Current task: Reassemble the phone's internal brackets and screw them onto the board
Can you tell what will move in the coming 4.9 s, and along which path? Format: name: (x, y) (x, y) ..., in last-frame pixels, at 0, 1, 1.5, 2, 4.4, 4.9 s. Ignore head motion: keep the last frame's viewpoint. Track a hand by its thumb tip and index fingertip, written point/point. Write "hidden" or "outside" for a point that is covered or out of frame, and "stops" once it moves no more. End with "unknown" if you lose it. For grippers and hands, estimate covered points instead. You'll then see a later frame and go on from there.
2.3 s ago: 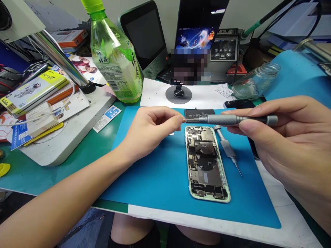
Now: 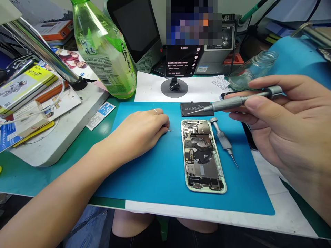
grey precision screwdriver: (234, 103) (233, 102) (232, 101) (229, 105) (218, 153) (217, 155)
left hand: (165, 127)/(163, 130) (183, 169)/(184, 174) (187, 175)/(186, 176) (179, 190)/(191, 176) stops
right hand: (238, 99)/(245, 84) (241, 99)/(252, 87) (238, 99)/(248, 88) (232, 103)/(239, 93) (218, 143)/(236, 110) (213, 153)/(210, 127)

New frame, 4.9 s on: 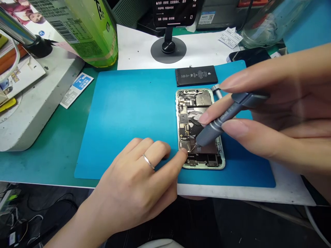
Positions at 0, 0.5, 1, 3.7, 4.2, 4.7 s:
grey precision screwdriver: (223, 121) (225, 123) hidden hidden hidden (228, 146)
left hand: (173, 169)/(185, 152) (175, 168)/(185, 151) (175, 167)/(185, 149) (167, 166)/(178, 159) (171, 168)/(184, 152) (171, 170)/(183, 153)

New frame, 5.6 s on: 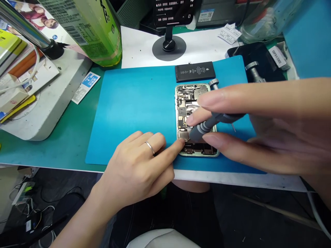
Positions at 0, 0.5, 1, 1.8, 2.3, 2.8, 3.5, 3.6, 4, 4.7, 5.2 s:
grey precision screwdriver: (230, 89) (239, 62) (161, 32) (201, 11) (232, 45) (225, 54) (227, 53) (228, 52) (229, 53) (227, 54) (230, 52)
left hand: (171, 156)/(181, 141) (173, 153)/(185, 141) (171, 156)/(184, 141) (144, 118)/(158, 115) (176, 81)/(181, 85) (177, 92)/(185, 90) (179, 95)/(185, 95) (179, 96)/(185, 97) (181, 97)/(184, 101) (179, 101)/(180, 106) (180, 99)/(181, 107)

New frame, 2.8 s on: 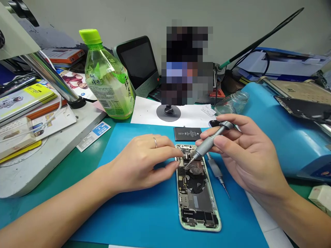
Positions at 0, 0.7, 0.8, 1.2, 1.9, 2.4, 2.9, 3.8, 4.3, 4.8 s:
left hand: (177, 160)/(182, 157) (178, 164)/(182, 163) (179, 166)/(183, 165) (180, 167)/(182, 168) (178, 169)/(179, 173) (180, 169)/(180, 173) (179, 169)/(179, 172) (178, 169)/(178, 173) (178, 168)/(177, 172) (177, 168)/(175, 173)
right hand: (214, 135)/(216, 119) (216, 136)/(219, 120) (216, 136)/(219, 120) (215, 135)/(220, 120) (214, 138)/(219, 122) (213, 137)/(221, 122) (211, 138)/(219, 122) (213, 140)/(221, 124) stops

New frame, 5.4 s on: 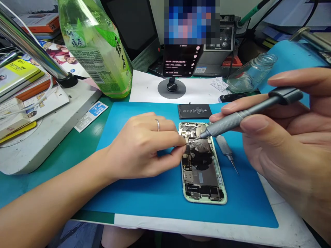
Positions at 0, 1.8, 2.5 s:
grey precision screwdriver: (241, 116) hidden (216, 174)
left hand: (180, 143)/(179, 150) (181, 148)/(190, 122) (182, 152)/(190, 121)

